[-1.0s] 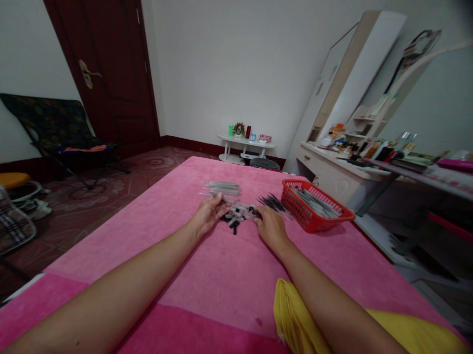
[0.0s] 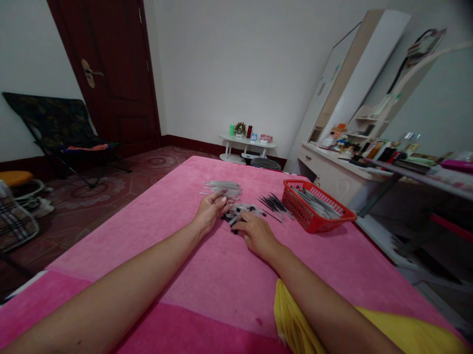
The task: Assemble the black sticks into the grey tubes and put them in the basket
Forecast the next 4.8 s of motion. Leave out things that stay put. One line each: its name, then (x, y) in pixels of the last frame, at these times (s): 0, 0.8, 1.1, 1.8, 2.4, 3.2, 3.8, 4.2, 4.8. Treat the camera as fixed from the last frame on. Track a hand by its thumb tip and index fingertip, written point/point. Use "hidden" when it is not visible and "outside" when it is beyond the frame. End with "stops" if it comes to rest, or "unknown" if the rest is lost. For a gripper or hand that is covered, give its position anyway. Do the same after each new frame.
grey pen tube: (220, 196) (229, 204) (230, 205) (231, 208) (232, 207) (232, 207) (232, 207) (233, 207) (227, 199)
left hand: (228, 198)/(227, 191) (236, 204)/(232, 198) (237, 205)/(232, 200) (238, 207)/(233, 202) (240, 208)/(235, 202) (241, 208)/(236, 201) (240, 208)/(235, 201) (240, 208)/(236, 202) (236, 202)/(230, 195)
right hand: (241, 231)/(232, 231) (247, 219)/(244, 212) (249, 215)/(247, 210) (249, 216)/(247, 213) (248, 212)/(247, 218) (249, 211)/(249, 218) (249, 212)/(249, 219) (249, 211)/(249, 220) (244, 218)/(244, 225)

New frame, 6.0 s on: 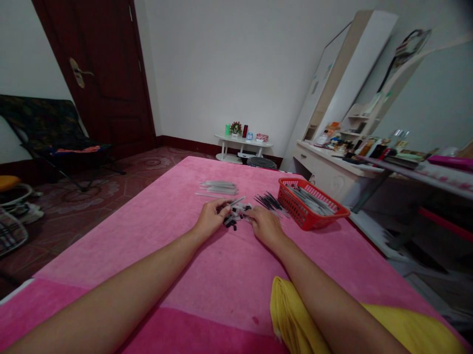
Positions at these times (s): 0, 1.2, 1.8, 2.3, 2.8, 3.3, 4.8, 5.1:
grey pen tube: (231, 204) (237, 206) (237, 209) (238, 211) (238, 211) (243, 207) (305, 193) hidden
left hand: (232, 209)/(235, 201) (237, 212)/(241, 206) (237, 214)/(240, 218) (236, 216)/(241, 218) (233, 215)/(241, 210) (238, 210)/(243, 210) (209, 203)/(215, 198) (208, 205)/(212, 204)
right hand: (251, 218)/(243, 214) (259, 201)/(260, 200) (253, 207)/(250, 206) (253, 208)/(251, 208) (252, 210)/(252, 209) (254, 205)/(255, 204) (295, 191)/(292, 188) (271, 214)/(268, 210)

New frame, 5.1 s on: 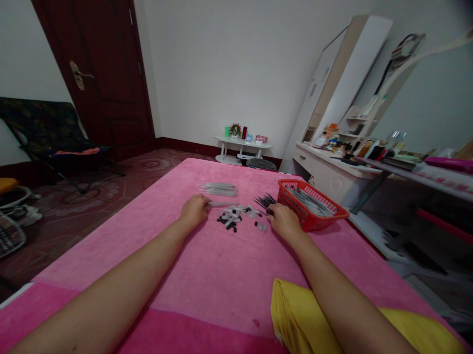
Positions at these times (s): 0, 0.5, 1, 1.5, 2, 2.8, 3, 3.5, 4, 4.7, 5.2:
grey pen tube: (218, 204) (220, 201) (227, 206) (226, 207) (227, 203) (227, 204) (231, 208) stops
thin black refill stick: (266, 214) (267, 213) (251, 208) (247, 207) (240, 198) (236, 202) hidden hidden hidden hidden hidden
left hand: (209, 207)/(212, 205) (212, 203)/(218, 202) (222, 208)/(226, 207) (222, 210)/(231, 206) (222, 207)/(230, 202) (224, 207)/(232, 202) (227, 211)/(236, 205) (228, 212)/(237, 204) (228, 213)/(237, 206) (229, 215)/(238, 212) (231, 215)/(239, 215)
right hand: (271, 216)/(268, 212) (274, 216)/(274, 215) (260, 212)/(256, 210) (260, 213)/(256, 211) (261, 200)/(261, 193) (255, 212)/(252, 211) (253, 210)/(251, 206) (251, 211)/(248, 208) (251, 211)/(248, 209) (250, 211)/(248, 214) (250, 209)/(251, 219)

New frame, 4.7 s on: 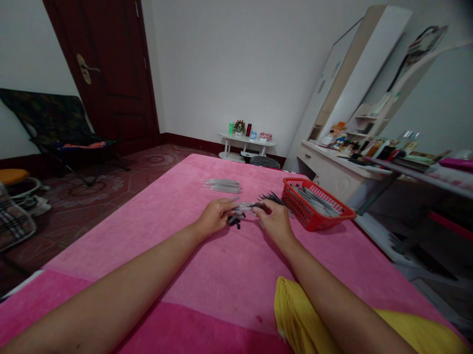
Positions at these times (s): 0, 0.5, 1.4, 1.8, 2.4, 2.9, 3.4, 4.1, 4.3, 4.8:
grey pen tube: (237, 206) (237, 207) (237, 207) (237, 207) (239, 206) (223, 193) (229, 200) (230, 201) stops
small black end plug: hidden hidden hidden hidden (257, 206) (217, 178) (210, 189) (210, 191) (211, 193) (211, 196)
left hand: (234, 212)/(243, 209) (235, 212)/(243, 212) (235, 213)/(244, 212) (236, 213)/(245, 212) (234, 211)/(243, 209) (230, 195)/(229, 194) (233, 198)/(230, 198) (234, 198)/(230, 200) (235, 201)/(232, 203) (238, 204)/(229, 204)
right hand: (255, 208)/(253, 211) (255, 206)/(256, 216) (255, 206)/(257, 218) (254, 208)/(256, 218) (259, 203)/(260, 218) (258, 222)/(259, 221) (253, 214)/(254, 213) stops

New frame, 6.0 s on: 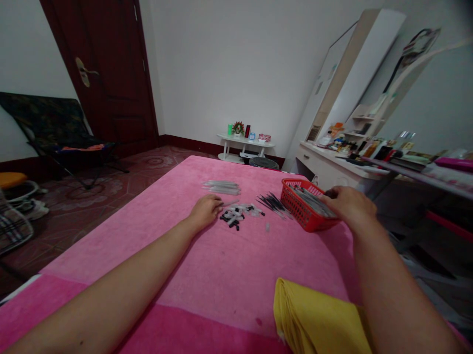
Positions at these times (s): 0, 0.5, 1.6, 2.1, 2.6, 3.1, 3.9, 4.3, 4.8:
grey pen tube: hidden (219, 193) (217, 189) (219, 190) (224, 199) (224, 199) (231, 203) (232, 204) (225, 195)
thin black refill stick: hidden hidden hidden hidden (268, 207) (262, 199) (258, 203) (255, 203) (235, 190)
left hand: (221, 208)/(226, 206) (216, 197)/(220, 195) (227, 200)/(223, 199) (228, 201)/(223, 200) (227, 206)/(229, 200) (219, 204)/(224, 198) (221, 207)/(223, 203) (222, 208)/(225, 204) (218, 203)/(223, 198)
right hand: (318, 195)/(325, 196) (267, 216)/(261, 212) (242, 227)/(228, 222) (245, 222)/(241, 220) (278, 214)/(278, 213) (276, 205)/(272, 202) (277, 207)/(269, 203) (278, 207)/(269, 203) (262, 207)/(261, 198)

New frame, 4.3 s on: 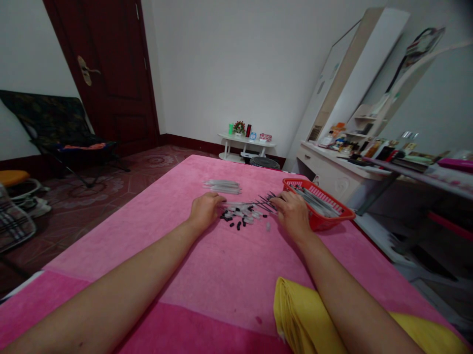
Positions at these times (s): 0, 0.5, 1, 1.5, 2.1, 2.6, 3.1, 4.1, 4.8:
grey pen tube: (233, 204) (226, 195) (220, 188) (224, 192) (234, 205) (237, 206) stops
thin black refill stick: (256, 203) (236, 190) hidden hidden hidden hidden hidden hidden hidden
left hand: (223, 207)/(225, 203) (219, 202)/(224, 197) (219, 198)/(221, 191) (221, 200)/(225, 195) (226, 208)/(232, 204) (227, 211)/(234, 208) stops
right hand: (279, 206)/(270, 202) (262, 206)/(262, 198) (257, 218)/(251, 212) (247, 223)/(241, 220) (258, 209)/(256, 209) (259, 208)/(255, 203) (258, 210)/(255, 207) (256, 209)/(257, 213) (255, 210)/(256, 215)

